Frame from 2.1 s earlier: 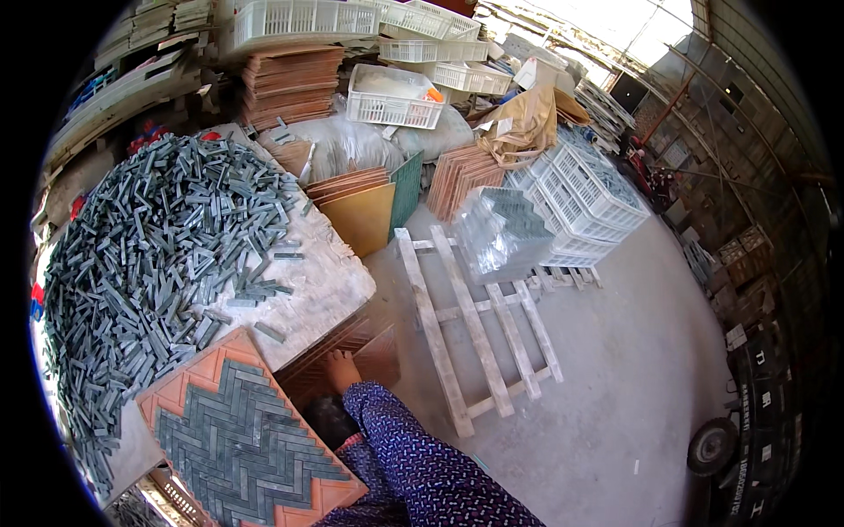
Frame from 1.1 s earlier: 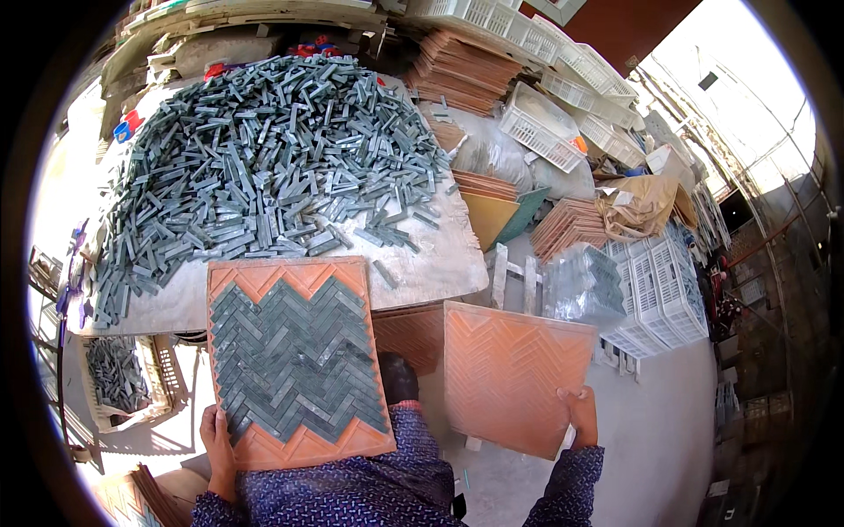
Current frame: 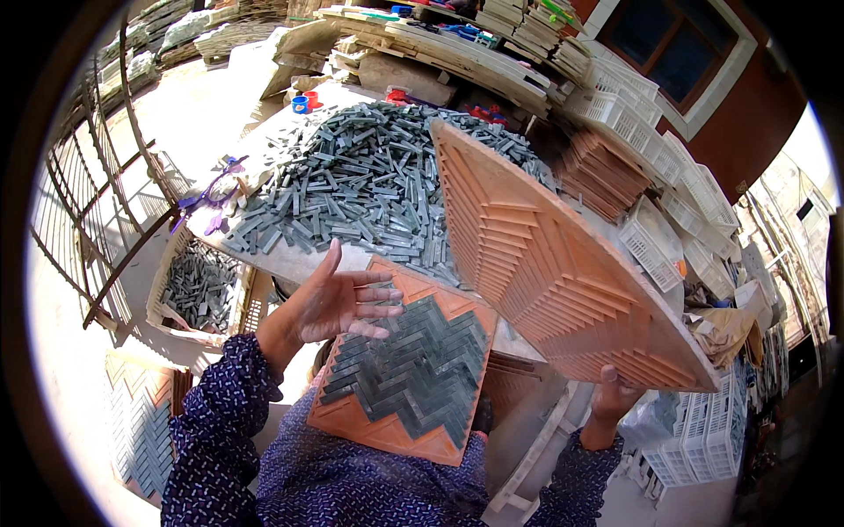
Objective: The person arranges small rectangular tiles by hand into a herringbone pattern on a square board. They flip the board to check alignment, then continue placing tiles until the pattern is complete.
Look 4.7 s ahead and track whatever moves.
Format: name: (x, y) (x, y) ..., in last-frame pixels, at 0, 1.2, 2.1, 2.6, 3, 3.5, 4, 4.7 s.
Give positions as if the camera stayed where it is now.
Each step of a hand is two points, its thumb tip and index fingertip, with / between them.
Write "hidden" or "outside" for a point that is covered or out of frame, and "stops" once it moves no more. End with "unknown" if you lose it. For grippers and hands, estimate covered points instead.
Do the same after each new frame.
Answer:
dusty orange herringbone mold board: (547, 277) (426, 356) (431, 366) (425, 369) (418, 367) (403, 363) (397, 379) (417, 365)
left hand: (342, 242)/(397, 280) (355, 344)/(338, 349) (364, 343)/(368, 324) (360, 346)/(364, 332) (374, 327)/(380, 327) (368, 292)/(375, 303) (238, 294)/(245, 294) (198, 331)/(202, 348)
right hand: (607, 369)/(623, 348) (489, 394)/(487, 379) (487, 394)/(506, 374) (486, 393)/(503, 374) (484, 374)/(475, 371) (480, 336)/(468, 341) (457, 350)/(448, 355) (457, 356)/(450, 360)

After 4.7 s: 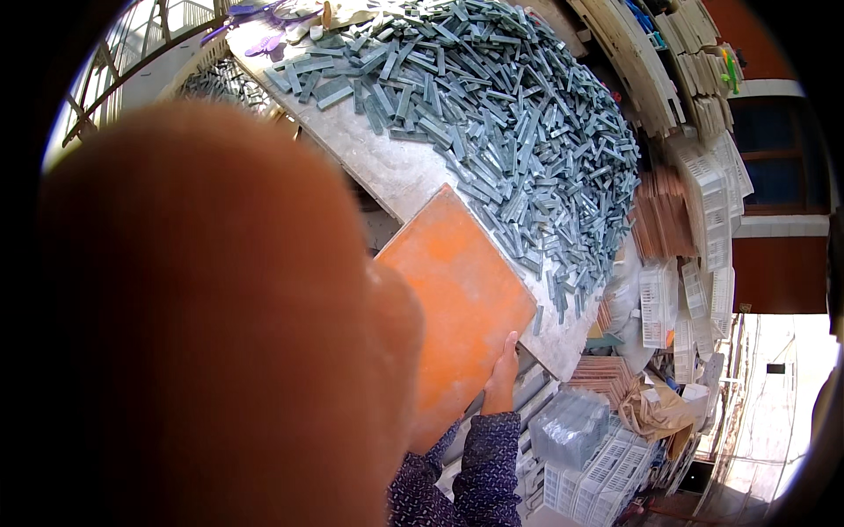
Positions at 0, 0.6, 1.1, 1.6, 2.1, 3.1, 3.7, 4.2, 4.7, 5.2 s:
dusty orange herringbone mold board: (448, 310) (412, 331) (442, 316) (501, 329) (518, 345) (491, 380) (497, 382) (497, 352) (498, 351) (498, 369)
left hand: (177, 430)/(215, 483) outside (408, 223)/(401, 218) (493, 250)/(485, 254) (474, 286)/(474, 263) (356, 434)/(361, 381) (419, 281)/(404, 266) (464, 266)/(462, 229) (491, 274)/(480, 273) (477, 310)/(468, 299)
right hand: (515, 333)/(496, 327) (514, 341)/(496, 333) (532, 333)/(545, 334) (539, 251)/(556, 238) (550, 337)/(579, 320) (458, 476)/(509, 443) (555, 415)/(576, 389) (572, 308)/(583, 296) (555, 365)/(542, 352) (547, 394)/(526, 375)

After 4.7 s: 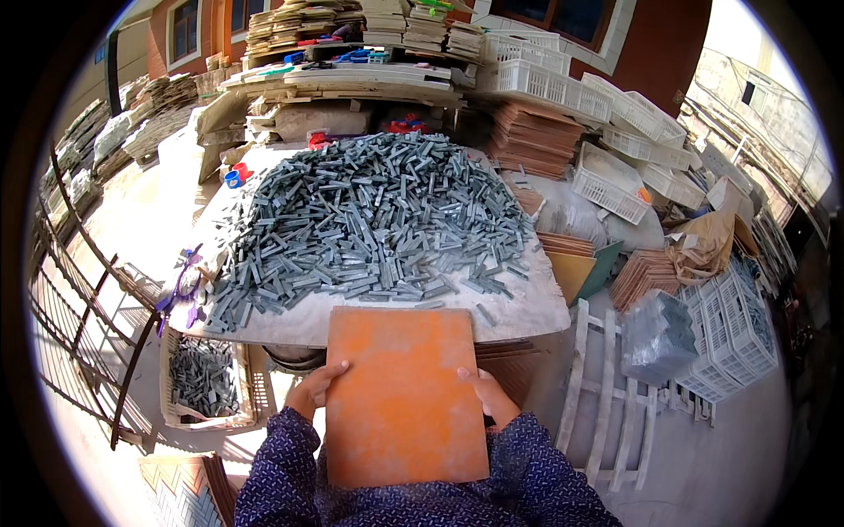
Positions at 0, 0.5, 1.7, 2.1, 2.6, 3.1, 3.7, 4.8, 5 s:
orange herringbone mold board: hidden hidden (396, 400) (394, 392) (388, 390) (381, 405) (415, 217) (427, 236) (431, 228)
dusty orange herringbone mold board: (404, 395) (407, 405) hidden hidden hidden hidden (366, 396) (362, 393) (362, 400)
left hand: (346, 363)/(357, 365) (349, 386)/(358, 383) (322, 405)/(332, 390) (322, 399)/(335, 383) (312, 404)/(324, 385) (281, 455)/(281, 425) (323, 294)/(315, 276) (307, 428)/(308, 418) (318, 443)/(311, 423)
right hand: (459, 371)/(454, 369) (460, 394)/(449, 393) (455, 398)/(445, 387) (452, 385)/(436, 370) (421, 393)/(433, 360) (465, 446)/(466, 416) (430, 297)/(451, 280) (441, 291)/(452, 279) (387, 370)/(390, 348)

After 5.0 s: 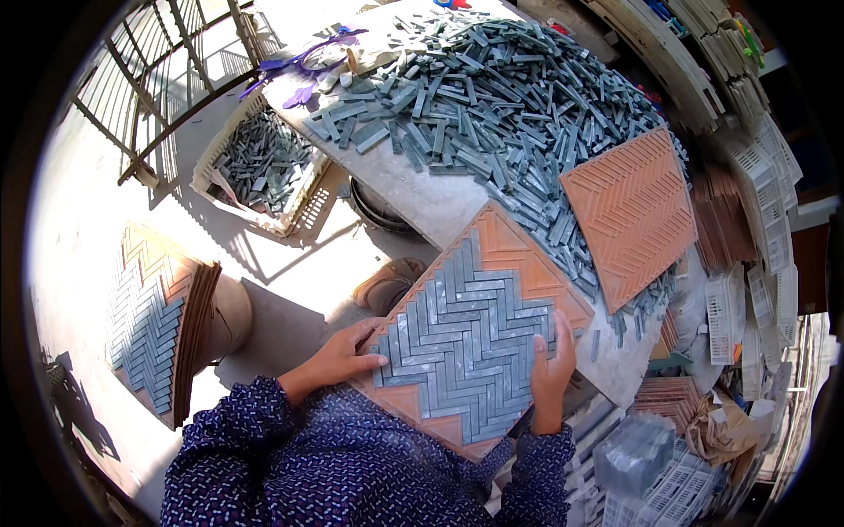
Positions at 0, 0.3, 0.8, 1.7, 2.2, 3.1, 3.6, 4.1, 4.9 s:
dusty orange herringbone mold board: (467, 332) (469, 324) (472, 329) (484, 318) stops
gray tiles in herringbone pattern: (464, 343) (465, 335) (467, 340) (478, 327) stops
left hand: (385, 362)/(388, 321) (380, 364)/(385, 320) (380, 366)/(380, 317) (473, 389)/(486, 336) (474, 391)/(495, 343) (533, 310)/(551, 252) (554, 320)/(577, 267) (557, 321)/(579, 270) (532, 303)/(550, 266)
right hand: (536, 336)/(557, 314) (399, 399)/(421, 357) (387, 407)/(418, 359) (524, 405)/(551, 369) (533, 416)/(561, 384) (518, 400)/(542, 369) (538, 394)/(560, 363) (543, 400)/(566, 367) (583, 297)/(595, 296)

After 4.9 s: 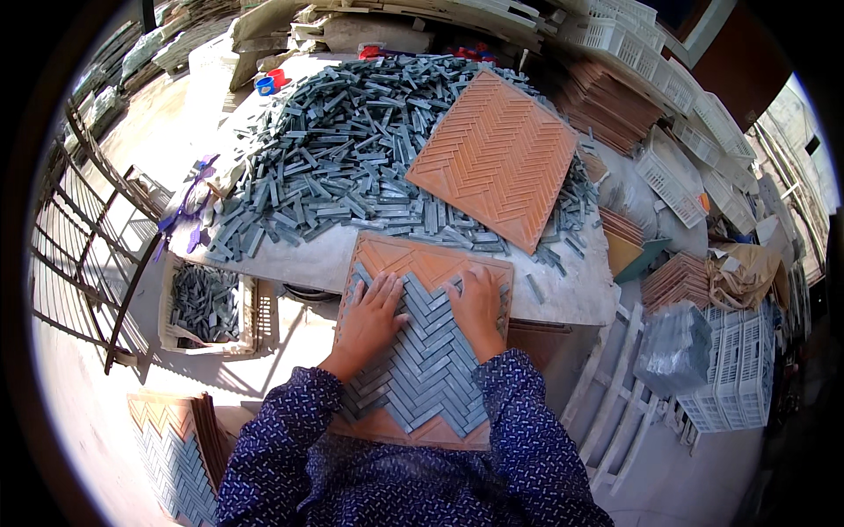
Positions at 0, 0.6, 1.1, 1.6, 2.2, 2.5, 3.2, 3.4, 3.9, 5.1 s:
left hand: (403, 315)/(399, 279) (305, 373)/(306, 357) (337, 422)/(341, 409) (364, 424)/(372, 414) (367, 416)/(376, 407) (359, 409)/(366, 401) (358, 417)/(366, 410) (369, 420)/(376, 414) (430, 440)/(443, 404) (444, 440)/(462, 408)
right hand: (453, 282)/(463, 274) (390, 413)/(392, 411) (370, 426)/(370, 414) (504, 312)/(507, 303) (510, 290)/(526, 281) (527, 316)/(530, 314) (446, 419)/(452, 409) (438, 423)/(446, 415) (469, 402)/(474, 391) (512, 396)/(515, 387)

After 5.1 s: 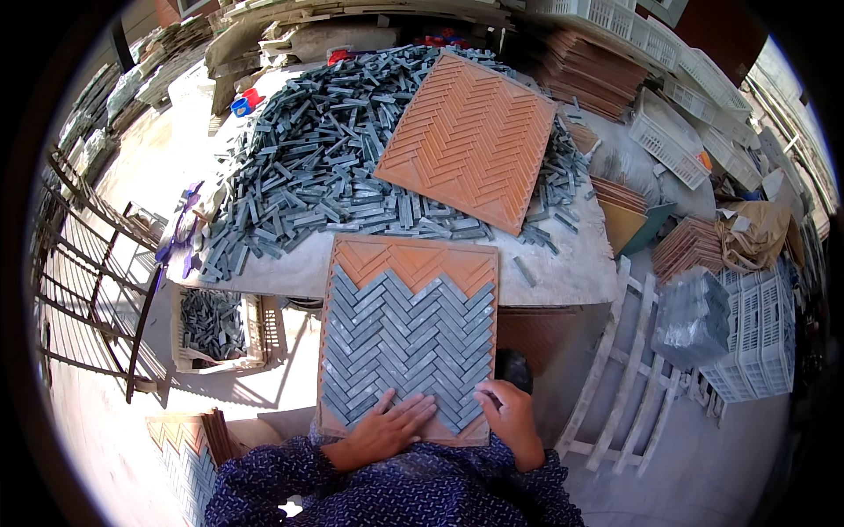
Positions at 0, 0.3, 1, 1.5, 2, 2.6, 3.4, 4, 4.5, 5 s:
dusty orange herringbone mold board: (410, 339) (410, 339) (410, 339) (410, 339) (403, 343) (402, 347) (396, 340) (400, 353) stops
left hand: (418, 442)/(432, 409) (412, 442)/(427, 411) (405, 436)/(420, 414) (361, 414)/(363, 382) (304, 402)/(288, 372) (304, 408)/(288, 377) (301, 413)/(282, 381) (305, 417)/(285, 385) (307, 411)/(288, 380) (307, 409)/(289, 380)
right hand: (477, 395)/(480, 385) (467, 399)/(471, 389) (466, 399)/(471, 390) (417, 423)/(413, 402) (370, 426)/(368, 371) (345, 405)/(354, 352) (308, 417)/(302, 365) (310, 375)/(315, 322) (314, 371)/(319, 317) (346, 352)/(358, 299)

